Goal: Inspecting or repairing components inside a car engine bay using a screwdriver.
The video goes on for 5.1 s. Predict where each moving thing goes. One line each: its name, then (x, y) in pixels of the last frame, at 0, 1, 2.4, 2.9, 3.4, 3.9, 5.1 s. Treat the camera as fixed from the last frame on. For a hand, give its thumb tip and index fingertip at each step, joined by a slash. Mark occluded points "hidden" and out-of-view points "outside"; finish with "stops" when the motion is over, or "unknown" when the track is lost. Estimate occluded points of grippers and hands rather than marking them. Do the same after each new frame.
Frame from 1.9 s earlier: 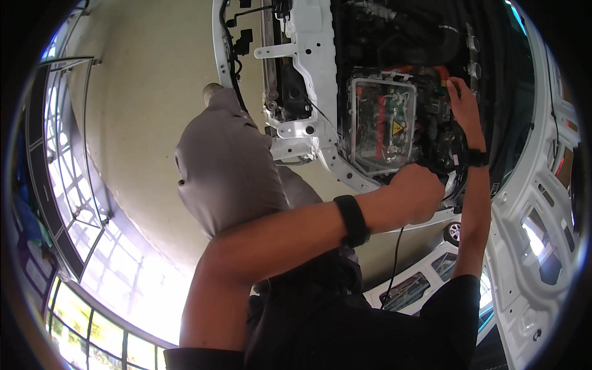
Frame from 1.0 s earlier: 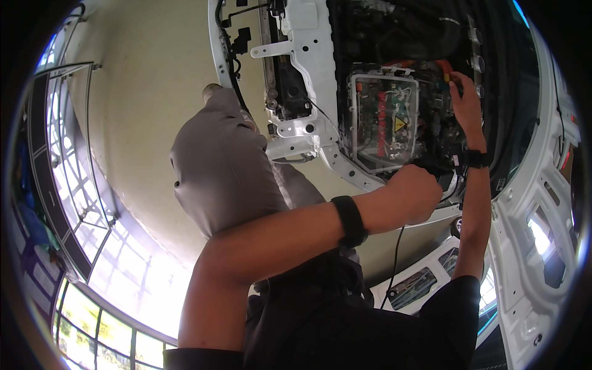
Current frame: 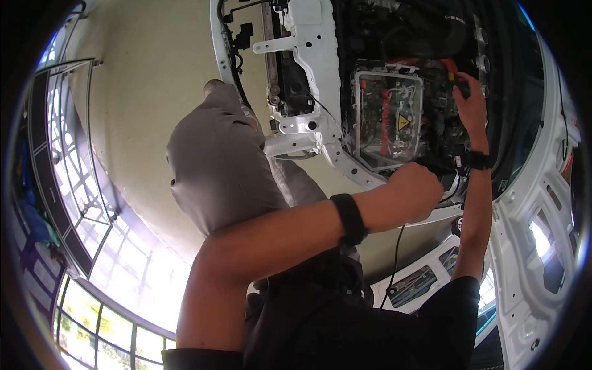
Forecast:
green and black handled screwdriver: (456, 82) (445, 169) (435, 169) (435, 167) (438, 168) (449, 180) (421, 162)
handful of small dark bolts: hidden (413, 112) (357, 50) (369, 53) (379, 51) (409, 62) (355, 31)
left hand: (422, 200)/(419, 196) (413, 84)/(417, 110) (367, 26)/(372, 36) (381, 28)/(385, 39) (394, 28)/(396, 39) (405, 31)/(399, 40) (366, 13)/(365, 21)
right hand: (459, 84)/(462, 72) (448, 192)/(458, 191) (450, 172)/(449, 173) (447, 168)/(448, 170) (448, 170)/(448, 171) (441, 171)/(446, 169) (427, 169)/(428, 168)

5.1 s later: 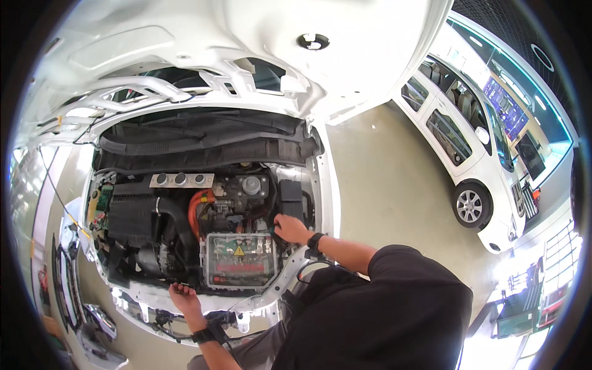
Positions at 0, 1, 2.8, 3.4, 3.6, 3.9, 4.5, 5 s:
green and black handled screwdriver: (273, 228) (267, 217) (270, 216) (270, 217) (270, 220) (270, 228) (275, 221) (274, 220)
handful of small dark bolts: (182, 288) (187, 308) (185, 301) (185, 298) stops
left hand: (170, 281)/(175, 282) (175, 298)/(180, 298) (175, 293)/(179, 294) (174, 289)/(179, 290) unknown
right hand: (277, 221)/(279, 217) (268, 208)/(271, 203) (269, 209)/(273, 203) (270, 208)/(273, 202) (271, 214)/(273, 208) (271, 225)/(272, 219) (276, 212)/(280, 206) (275, 212)/(278, 206)

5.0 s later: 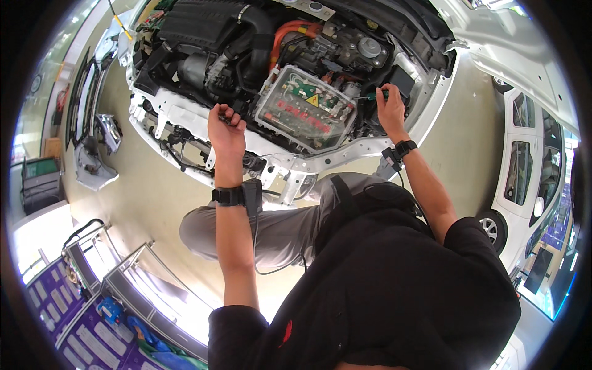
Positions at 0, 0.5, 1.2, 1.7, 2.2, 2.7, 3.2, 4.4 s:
green and black handled screwdriver: (372, 96) (372, 94) (372, 88) (367, 87) (368, 83) (351, 82) (378, 89) (369, 80)
handful of small dark bolts: (226, 118) (226, 116) (232, 112) (231, 114) (238, 119) hidden hidden hidden
left hand: (218, 104)/(224, 105) (218, 102)/(225, 104) (225, 96)/(231, 99) (224, 98)/(231, 100) (230, 100)/(240, 103) (229, 111)/(240, 113) (226, 116)/(239, 116) (222, 118)/(238, 121)
right hand: (379, 89)/(385, 87) (380, 86)/(387, 85) (369, 83)/(384, 87) (373, 88)/(378, 78) (373, 84)/(381, 81) (366, 79)/(363, 75) (372, 88)/(390, 86) (363, 75)/(364, 70)

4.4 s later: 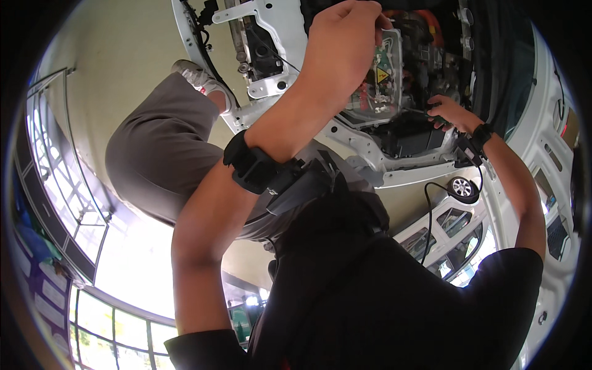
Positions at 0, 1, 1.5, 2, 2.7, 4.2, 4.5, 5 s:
left hand: (371, 4)/(383, 29) outside/(368, 20) (367, 6)/(379, 29) outside/(396, 8) outside/(381, 16) (414, 48)/(418, 73) (420, 45)/(424, 71) (428, 42)/(424, 65)
right hand: (432, 108)/(432, 104) (428, 123)/(435, 133) (428, 120)/(436, 116) (432, 111)/(443, 114) (427, 116)/(436, 115) (433, 129)/(437, 133) (434, 126)/(436, 114) (431, 122)/(436, 120)

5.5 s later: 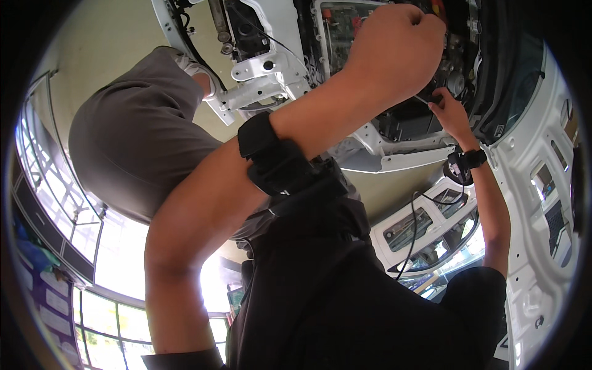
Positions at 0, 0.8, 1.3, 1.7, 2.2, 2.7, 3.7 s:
left hand: (439, 18)/(437, 48) (438, 21)/(432, 50) (442, 27)/(436, 54) (446, 27)/(436, 53) (432, 33)/(427, 57) (437, 29)/(428, 53) outside/(429, 22)
right hand: (433, 104)/(437, 94) (445, 103)/(447, 98) (449, 109)/(453, 101) (449, 112)/(449, 104) (453, 111)/(452, 107) (447, 116)/(450, 107) (453, 104)/(455, 91)

